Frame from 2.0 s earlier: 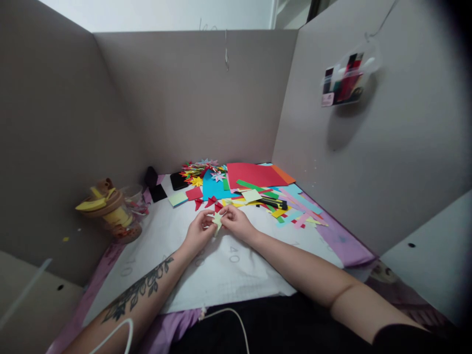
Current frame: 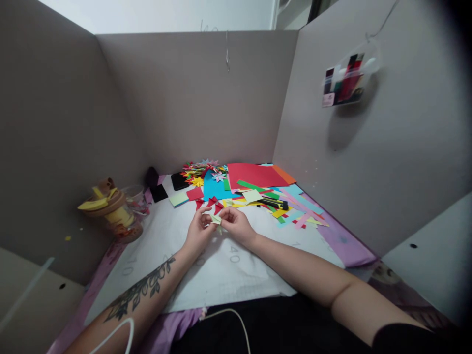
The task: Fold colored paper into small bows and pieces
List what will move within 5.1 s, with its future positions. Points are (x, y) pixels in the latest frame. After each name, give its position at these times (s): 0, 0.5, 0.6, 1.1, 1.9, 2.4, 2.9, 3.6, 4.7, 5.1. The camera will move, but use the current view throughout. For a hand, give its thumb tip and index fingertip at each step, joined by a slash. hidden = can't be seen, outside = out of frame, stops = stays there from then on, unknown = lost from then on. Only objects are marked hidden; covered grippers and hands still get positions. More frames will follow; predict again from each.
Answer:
left hand: (217, 223)/(212, 209) (218, 222)/(211, 209) (217, 223)/(211, 209) (220, 223)/(212, 208) (217, 224)/(210, 209) (221, 227)/(214, 209) (214, 216)/(210, 217) (218, 224)/(219, 222) (215, 224)/(217, 229) (217, 223)/(216, 230)

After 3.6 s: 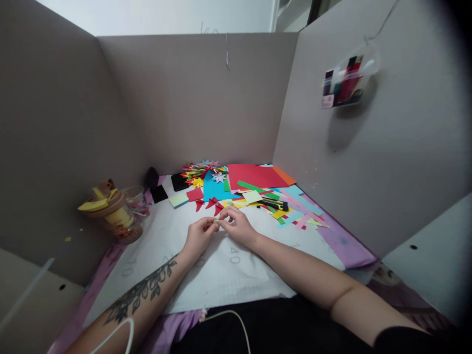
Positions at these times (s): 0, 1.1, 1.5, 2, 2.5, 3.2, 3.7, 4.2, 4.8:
pale green folded paper bow piece: (218, 221) (218, 225) (218, 223) (217, 223) (217, 220) (218, 223) (220, 224) (207, 220) (204, 217)
left hand: (218, 225)/(219, 223) (214, 225)/(216, 230) (216, 225)/(216, 231) (222, 230)/(217, 214) (212, 218)/(205, 214) (216, 223)/(210, 212) (212, 220)/(208, 214) (191, 212)/(186, 210) (180, 205)/(182, 200)
right hand: (220, 222)/(220, 222) (221, 223)/(222, 222) (220, 225)/(222, 223) (224, 220)/(225, 217) (224, 219)/(225, 216) (221, 222)/(220, 216) (222, 219)/(225, 222) (210, 214)/(210, 217) (205, 220)/(204, 216)

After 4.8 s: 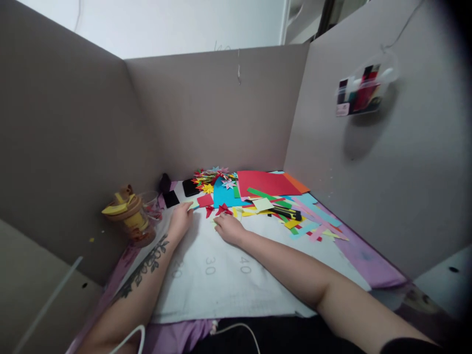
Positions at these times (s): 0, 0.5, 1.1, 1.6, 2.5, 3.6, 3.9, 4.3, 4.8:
pale green square paper sheet: (189, 203) (192, 202) (192, 201) (192, 203) (232, 229) (230, 234) (229, 233) (226, 220) (226, 221)
left hand: (192, 210)/(194, 205) (193, 210)/(190, 208) (192, 211)/(190, 208) (189, 209)/(188, 210) (228, 226)/(225, 229) (225, 240)/(227, 243) (223, 234)/(220, 241) (222, 230)/(223, 228) (222, 228)/(221, 230)
right hand: (216, 226)/(215, 222) (217, 233)/(213, 233) (217, 234)/(214, 235) (217, 234)/(213, 235) (243, 227)/(234, 226) (238, 237)/(238, 240) (236, 234)/(239, 236) (236, 226)/(234, 224) (233, 226)/(239, 229)

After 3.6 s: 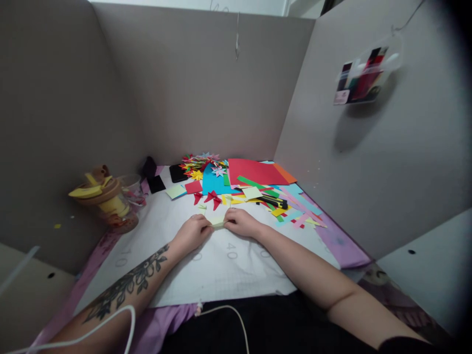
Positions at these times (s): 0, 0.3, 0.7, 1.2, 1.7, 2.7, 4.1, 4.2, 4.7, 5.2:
pale green square paper sheet: (218, 221) (216, 220) (214, 207) (214, 208) stops
left hand: (212, 227)/(213, 230) (210, 221)/(207, 228) (209, 217)/(210, 215) (210, 215)/(208, 217) (210, 213)/(210, 218) (210, 214)/(206, 219) (209, 214)/(204, 219) (209, 214)/(204, 219) (209, 214)/(204, 219) (209, 213)/(199, 218)
right hand: (225, 224)/(225, 227) (223, 221)/(226, 223) (224, 213)/(222, 212) (221, 213)/(226, 217) (222, 211)/(230, 215) (223, 211)/(231, 215) stops

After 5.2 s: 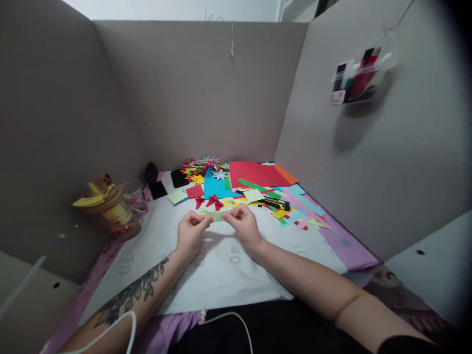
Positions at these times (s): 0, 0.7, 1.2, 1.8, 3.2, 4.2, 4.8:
left hand: (210, 218)/(201, 223) (213, 218)/(201, 217) (217, 219)/(204, 219) (211, 220)/(201, 219) (208, 227)/(219, 221) (216, 237)/(224, 239) (215, 236)/(226, 234)
right hand: (225, 215)/(236, 217) (220, 220)/(226, 209) (220, 217)/(222, 219) (231, 208)/(231, 207) (229, 228)/(227, 233) (227, 224)/(226, 226) (225, 224)/(225, 226)

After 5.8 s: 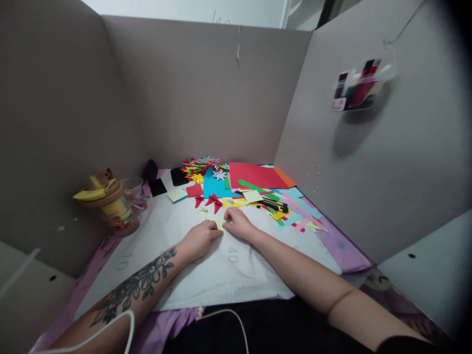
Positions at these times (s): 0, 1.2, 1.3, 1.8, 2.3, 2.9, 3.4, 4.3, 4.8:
left hand: (215, 235)/(223, 236) (210, 230)/(214, 232) (210, 232)/(214, 233) (210, 233)/(214, 235) (211, 233)/(213, 235) (213, 226)/(213, 229) (213, 226)/(212, 229) (209, 226)/(209, 225) (206, 226)/(210, 226)
right hand: (225, 224)/(226, 220) (226, 230)/(216, 233) (226, 230)/(216, 233) (226, 234)/(216, 237) (225, 234)/(219, 236) (226, 234)/(218, 237) (227, 234)/(217, 236) (224, 234)/(215, 235) (220, 238)/(212, 235)

